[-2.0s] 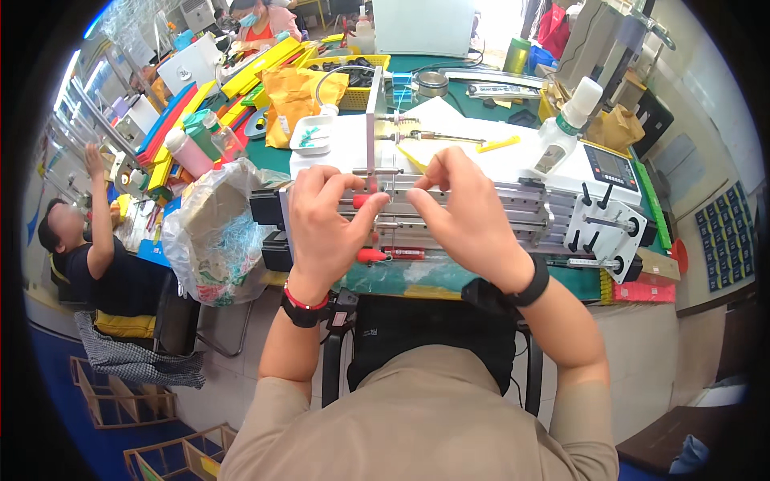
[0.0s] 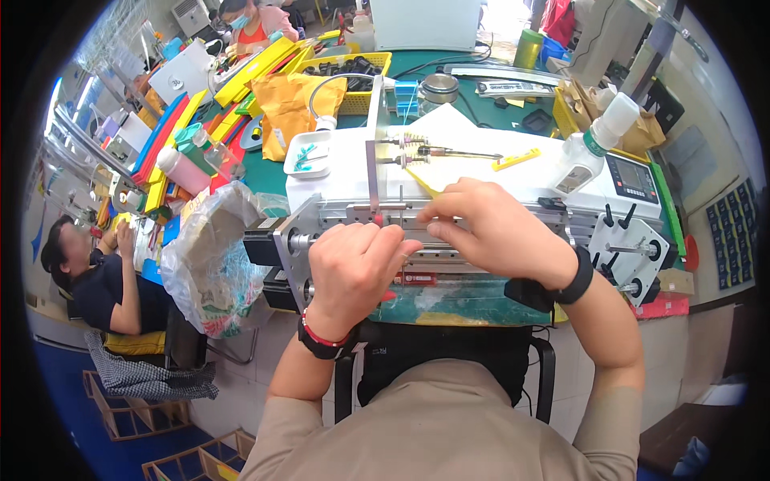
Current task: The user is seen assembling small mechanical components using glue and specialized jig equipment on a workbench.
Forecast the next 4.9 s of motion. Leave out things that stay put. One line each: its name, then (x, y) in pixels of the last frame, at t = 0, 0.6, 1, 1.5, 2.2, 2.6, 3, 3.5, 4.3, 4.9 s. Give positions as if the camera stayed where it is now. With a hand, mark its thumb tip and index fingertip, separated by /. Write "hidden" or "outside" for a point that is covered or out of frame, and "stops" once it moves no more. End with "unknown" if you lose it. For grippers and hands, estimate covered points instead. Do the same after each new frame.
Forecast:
small white glue bottle: (617, 119) (617, 119) (617, 119) (617, 119) (617, 119) (617, 119) (617, 119) (617, 119) (617, 119) (659, 152)
left hand: (415, 247)/(395, 241) (393, 266)/(395, 260) (404, 248)/(400, 249) (513, 370)/(519, 337) (498, 380)/(507, 367) (445, 334)/(438, 336) (452, 333)/(443, 336) (452, 347)/(450, 341) (374, 284)/(353, 275) (364, 254)/(360, 248)
right hand: (435, 228)/(428, 218) (423, 295)/(434, 286) (458, 350)/(464, 341) (505, 366)/(509, 363) (697, 404)/(706, 424) (603, 346)/(600, 365) (515, 339)/(510, 343) (498, 345)/(506, 344) (645, 140)/(649, 126) (679, 141)/(667, 118)

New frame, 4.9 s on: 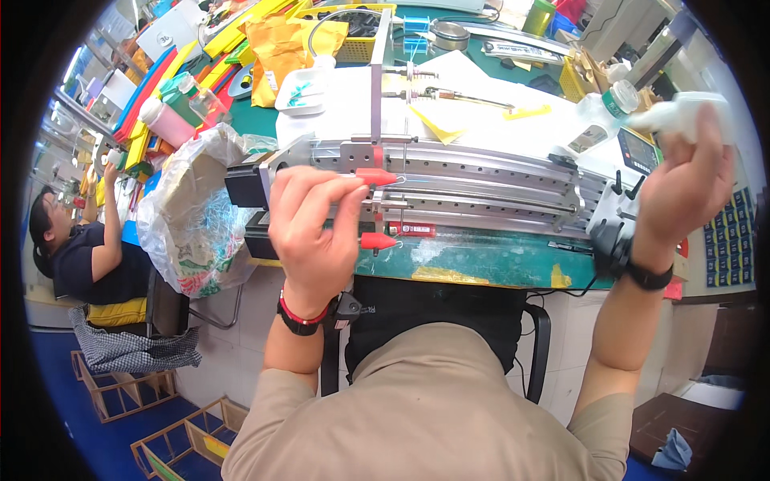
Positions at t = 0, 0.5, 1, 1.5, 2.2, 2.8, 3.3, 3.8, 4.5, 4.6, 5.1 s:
small white glue bottle: (683, 117) (455, 93) (455, 91) (457, 98) (441, 193) (453, 197) (443, 196) (443, 196) (638, 66) (636, 82) (636, 82)
black craft knife: (571, 248) (571, 248) (571, 248) (571, 248) (571, 248) (571, 248) (571, 248) (571, 248) (571, 248) (571, 248) (544, 246)
left hand: (362, 193)/(358, 185) (370, 196)/(359, 177) (388, 226)/(388, 222) (379, 240)/(373, 236) (370, 258)/(364, 258) (384, 251)/(376, 253) (397, 268)/(387, 267) (416, 273)/(415, 269) (413, 260)/(413, 260) (408, 261)/(407, 259) (390, 253)/(393, 239)
right hand: (703, 112)/(690, 90) (426, 102)/(443, 87) (427, 104)/(445, 84) (429, 112)/(449, 89) (415, 201)/(432, 182) (423, 206)/(444, 182) (412, 205)/(435, 182) (414, 206)/(436, 183) (638, 63)/(647, 70) (644, 100)/(657, 95) (539, 258)/(544, 238)

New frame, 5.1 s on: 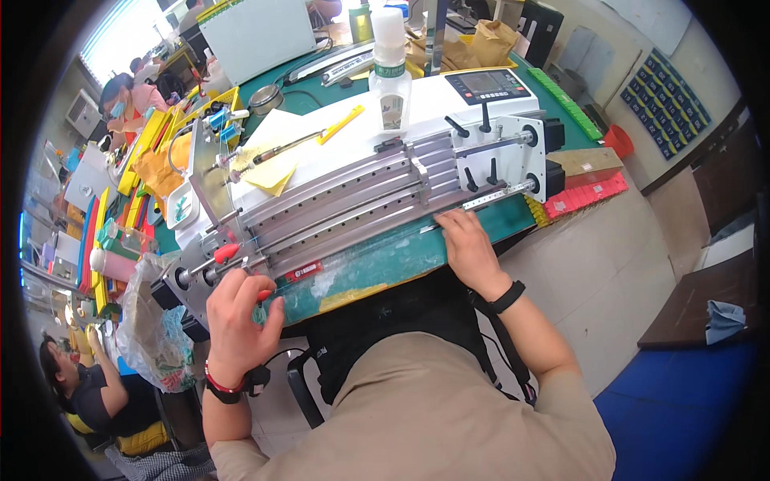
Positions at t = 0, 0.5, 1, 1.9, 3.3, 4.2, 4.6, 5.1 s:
black craft knife: (438, 225) (437, 236) (457, 250) (333, 302) (381, 280) (310, 265) (420, 278) (440, 218)
left hand: (275, 301)/(268, 290) (265, 291)/(276, 278) (267, 294)/(276, 279) (275, 285)/(276, 280) (247, 270)/(254, 259) (242, 254)/(239, 244) (209, 254)/(222, 222) (289, 358)/(295, 349)
right hand: (441, 237)/(436, 218) (458, 245)/(453, 238) (474, 254)/(453, 249) (313, 311)/(312, 297) (353, 285)/(344, 273) (277, 265)/(274, 246) (411, 260)/(405, 266) (514, 184)/(511, 200)

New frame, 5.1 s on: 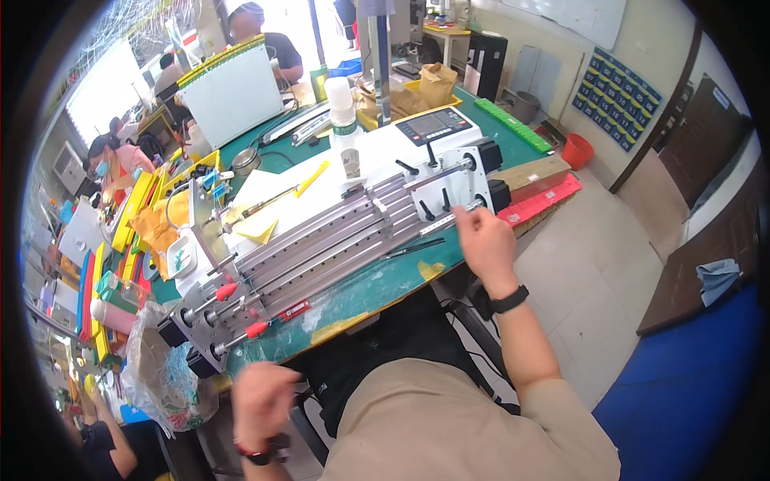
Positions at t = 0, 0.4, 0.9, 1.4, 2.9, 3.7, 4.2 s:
left hand: (287, 387)/(292, 377) (368, 345)/(370, 340) (363, 349)/(364, 341) (362, 370)/(369, 359) (441, 302)/(445, 295) (481, 268)/(487, 229) (482, 271)/(487, 228)
right hand: (463, 207)/(465, 222) (453, 216)/(459, 229) (457, 217)/(455, 225) (430, 238)/(427, 239) (456, 308)/(461, 303) (557, 217)/(558, 216) (550, 208)/(553, 207)

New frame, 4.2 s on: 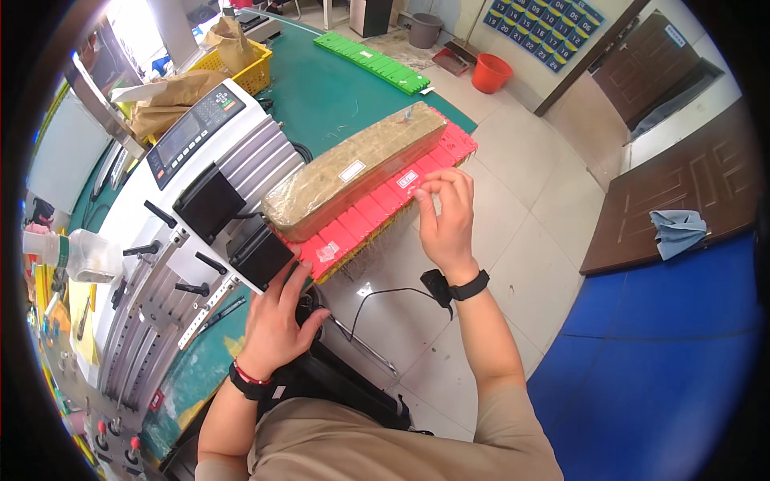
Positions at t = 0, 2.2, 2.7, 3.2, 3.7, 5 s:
left hand: (319, 316)/(305, 263) (178, 424)/(196, 429) (180, 470)/(177, 469) (152, 436)/(144, 436) (152, 436)/(138, 435) (153, 444)/(152, 446)
right hand: (418, 195)/(422, 193) (475, 269)/(464, 275) (220, 315)/(222, 323) (197, 396)/(199, 392) (145, 424)/(135, 419) (150, 398)/(160, 407)

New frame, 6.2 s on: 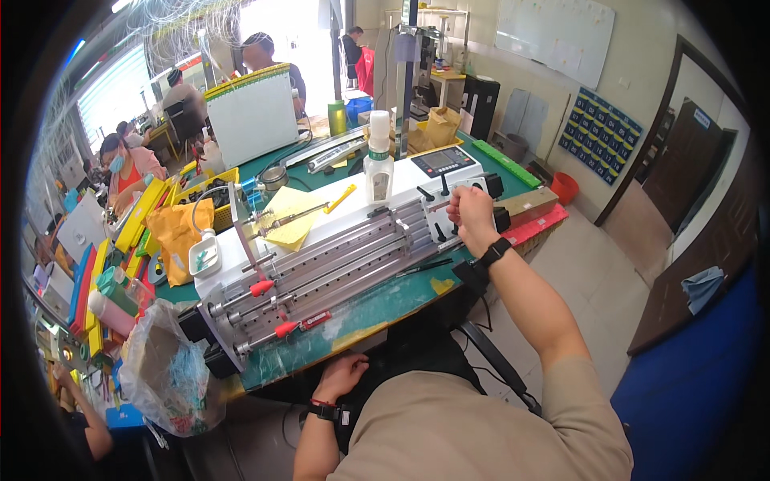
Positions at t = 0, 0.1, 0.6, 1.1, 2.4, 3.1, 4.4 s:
left hand: (367, 366)/(365, 359) (368, 365)/(366, 358) (368, 369)/(367, 363) (383, 375)/(384, 364) (506, 294)/(508, 279) (488, 283)/(490, 251) (496, 310)/(505, 288)
right hand: (455, 189)/(454, 193) (455, 191)/(456, 193) (455, 196)/(456, 200) (431, 218)/(427, 220) (533, 279)/(536, 279) (548, 244)/(550, 241) (547, 409)/(549, 407)

